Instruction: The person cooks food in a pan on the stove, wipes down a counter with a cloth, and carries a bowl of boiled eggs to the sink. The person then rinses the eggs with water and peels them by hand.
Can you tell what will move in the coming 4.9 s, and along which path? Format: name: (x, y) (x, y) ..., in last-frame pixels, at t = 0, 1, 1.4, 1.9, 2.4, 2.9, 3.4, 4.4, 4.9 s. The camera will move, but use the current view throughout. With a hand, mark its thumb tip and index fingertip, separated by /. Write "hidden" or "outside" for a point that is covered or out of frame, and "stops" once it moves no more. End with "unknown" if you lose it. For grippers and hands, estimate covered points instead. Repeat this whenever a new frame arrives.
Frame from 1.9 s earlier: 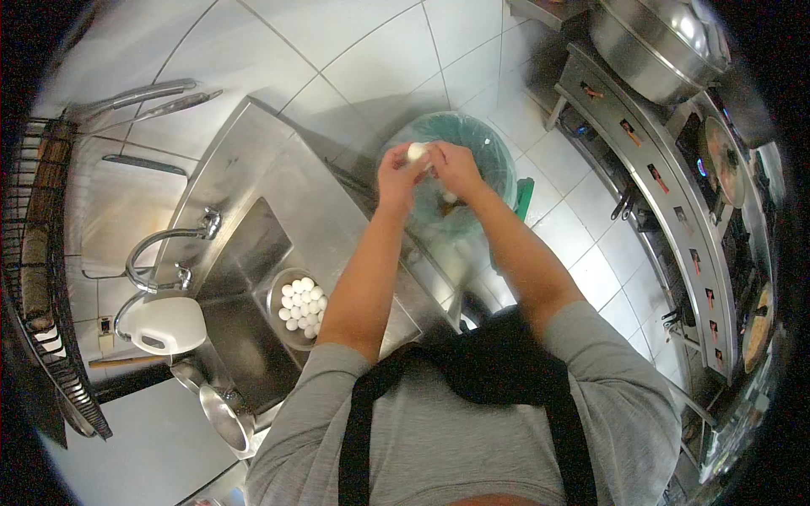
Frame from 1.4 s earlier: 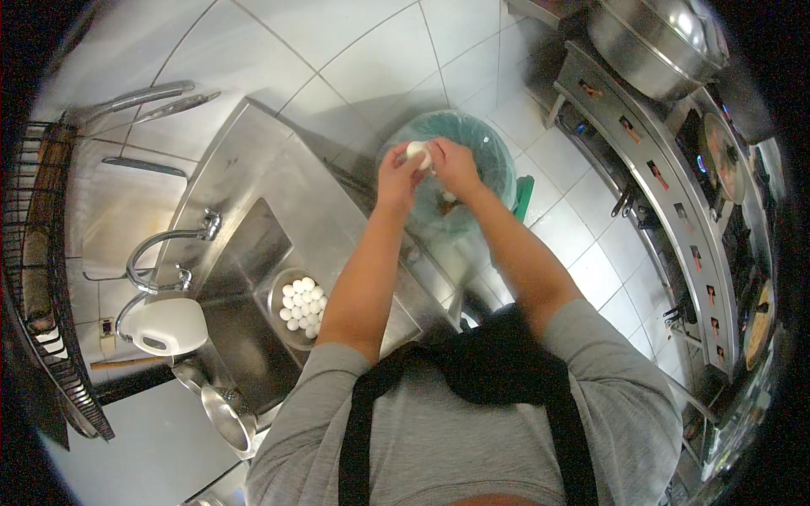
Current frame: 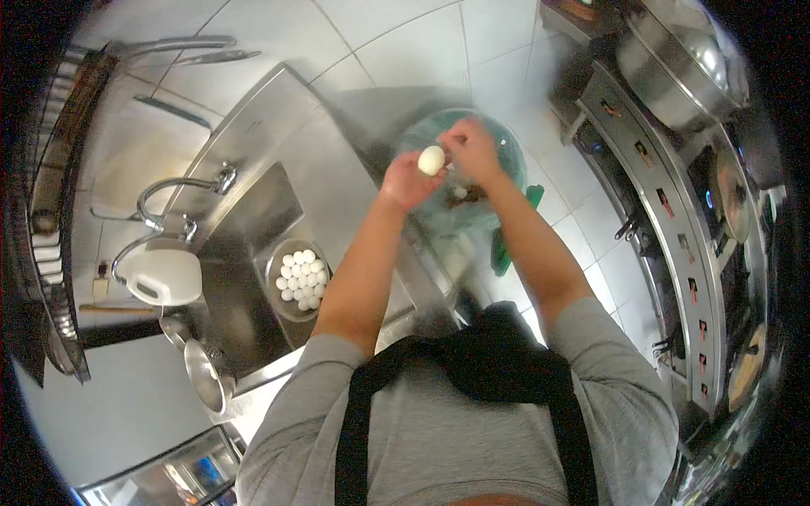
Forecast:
white boiled egg: (432, 159) (328, 210) (195, 355) (209, 368) (209, 368) (209, 368) (209, 368) hidden hidden
white boiled egg: hidden hidden hidden hidden (243, 285) (311, 316) (324, 309) (484, 125) (461, 135)
left hand: (416, 146)/(443, 148) (299, 218)/(320, 220) (195, 356)/(191, 352) (192, 380)/(193, 381) (187, 368)/(181, 368) (226, 385)/(221, 385) (262, 351)/(256, 351) (485, 130)/(482, 118) (471, 142)/(459, 129)
right hand: (447, 139)/(451, 131) (311, 213)/(311, 204) (267, 243)/(255, 234) (324, 276)/(317, 268) (245, 290)/(232, 275) (317, 323)/(301, 308) (326, 319)/(310, 305) (496, 102)/(479, 112) (471, 129)/(466, 120)

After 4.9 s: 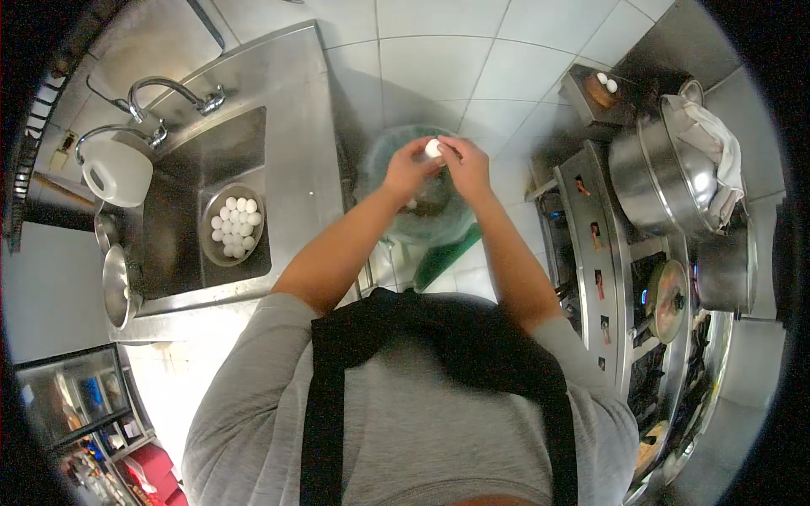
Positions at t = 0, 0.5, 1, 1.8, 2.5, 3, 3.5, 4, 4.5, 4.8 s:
white boiled egg: (434, 148) (431, 156) (419, 153) (423, 153) (406, 133) (405, 126) (413, 150) (403, 146) (408, 125) (390, 108)
left hand: (440, 158)/(436, 143) (433, 161)/(429, 144) (419, 149)/(410, 144) (408, 145)/(411, 141) (395, 123)/(400, 122) (391, 116)/(402, 117) (407, 139)/(406, 140) (402, 132)/(394, 137) (400, 110)/(403, 114) (402, 109)/(389, 109)
right hand: (445, 146)/(445, 138) (444, 141)/(445, 140) (434, 146)/(434, 149) (437, 144)/(438, 147) (422, 119)/(414, 123) (423, 109)/(410, 115) (420, 139)/(424, 140) (412, 134)/(408, 137) (419, 109)/(409, 119) (410, 97)/(396, 108)

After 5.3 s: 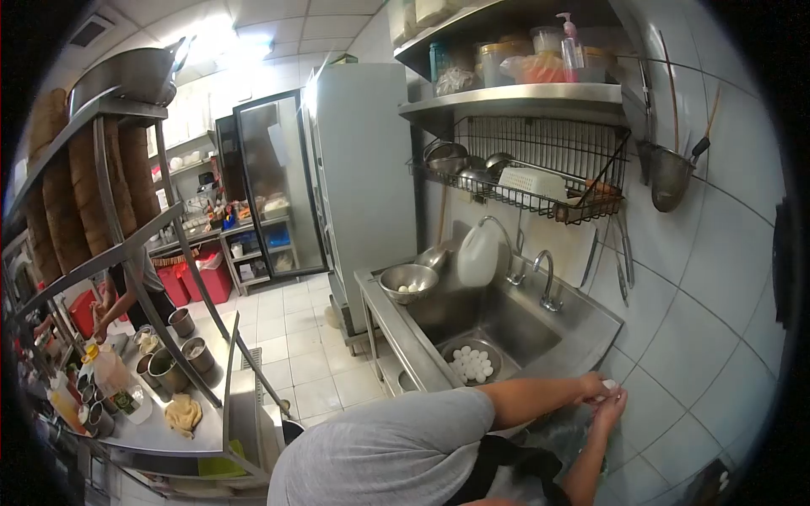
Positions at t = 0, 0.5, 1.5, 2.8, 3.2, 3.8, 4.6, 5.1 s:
white boiled egg: (609, 385) (611, 395) (593, 408) (506, 332) hidden hidden hidden hidden
white boiled egg: hidden hidden hidden hidden hidden (468, 360) (495, 379) (542, 371)
left hand: (611, 390)/(609, 385) (609, 384)/(618, 387) (593, 411)/(606, 397) (507, 328)/(516, 330) (425, 281)/(426, 284) (418, 268)/(416, 266) (347, 376)/(344, 375) (329, 395)/(329, 393)
right hand: (619, 386)/(613, 386) (610, 432)/(614, 434) (604, 410)/(610, 407) (528, 336)/(531, 338) (475, 378)/(476, 379) (462, 352)/(462, 353) (486, 375)/(492, 373) (556, 359)/(549, 359)

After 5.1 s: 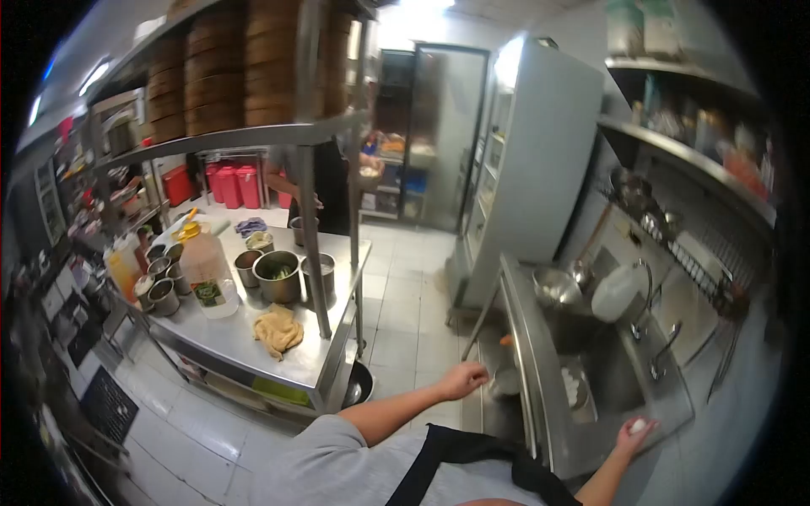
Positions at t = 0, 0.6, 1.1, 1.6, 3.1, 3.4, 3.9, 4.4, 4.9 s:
white boiled egg: (638, 426) (636, 500) (650, 491) (649, 493) (641, 488) stops
left hand: (485, 381)/(485, 378) (595, 432)/(596, 432) (651, 489)/(655, 487) (642, 499)/(655, 490) (641, 490)/(645, 485) (642, 489)/(646, 483) (639, 491)/(645, 487) stops
right hand: (653, 422)/(647, 419) (650, 501)/(643, 494) (661, 493)/(659, 490) (651, 497)/(653, 496) (642, 497)/(644, 498) stops

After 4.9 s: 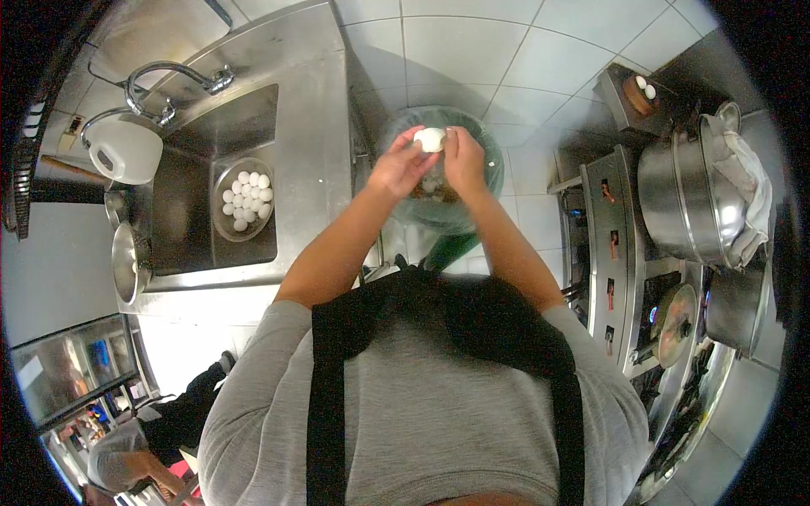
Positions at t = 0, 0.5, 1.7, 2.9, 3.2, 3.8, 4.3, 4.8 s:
white boiled egg: (429, 139) (431, 148) (427, 142) (423, 150) (425, 157) (278, 178) hidden hidden
left hand: (419, 140)/(422, 129) (438, 149)/(435, 132) (427, 145)/(434, 125) (432, 165)/(428, 128) (431, 171)/(420, 122) (277, 174)/(287, 162) (119, 266)/(120, 265) (162, 292)/(160, 287)
right hand: (451, 132)/(448, 131) (458, 137)/(458, 132) (464, 135)/(464, 127) (452, 144)/(454, 129) (437, 146)/(437, 135) (429, 136)/(432, 128) (244, 218)/(245, 214) (256, 210)/(258, 204)

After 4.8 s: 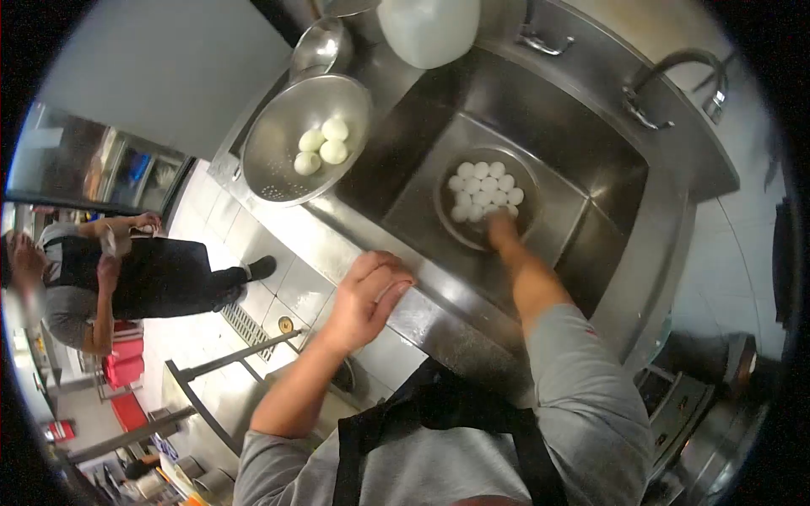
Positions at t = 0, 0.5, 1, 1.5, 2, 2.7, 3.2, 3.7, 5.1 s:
white boiled egg: hidden (657, 345) (652, 371) (648, 389) (702, 398) (712, 388) (706, 374) (703, 369) (699, 368)
left hand: (403, 284)/(407, 276) (498, 290)/(499, 291) (611, 359)/(601, 359) (680, 378)/(672, 379) (698, 400)/(693, 400) (709, 395)/(716, 378) (704, 385)/(711, 367) (700, 377)/(707, 359) (700, 370)/(702, 355)
right hand: (489, 217)/(491, 211) (641, 348)/(667, 328) (586, 395)/(601, 380) (629, 400)/(645, 393) (715, 397)/(708, 389) (721, 396)/(718, 379) (713, 377)/(710, 372) (710, 374)/(707, 370) (708, 370)/(707, 365)

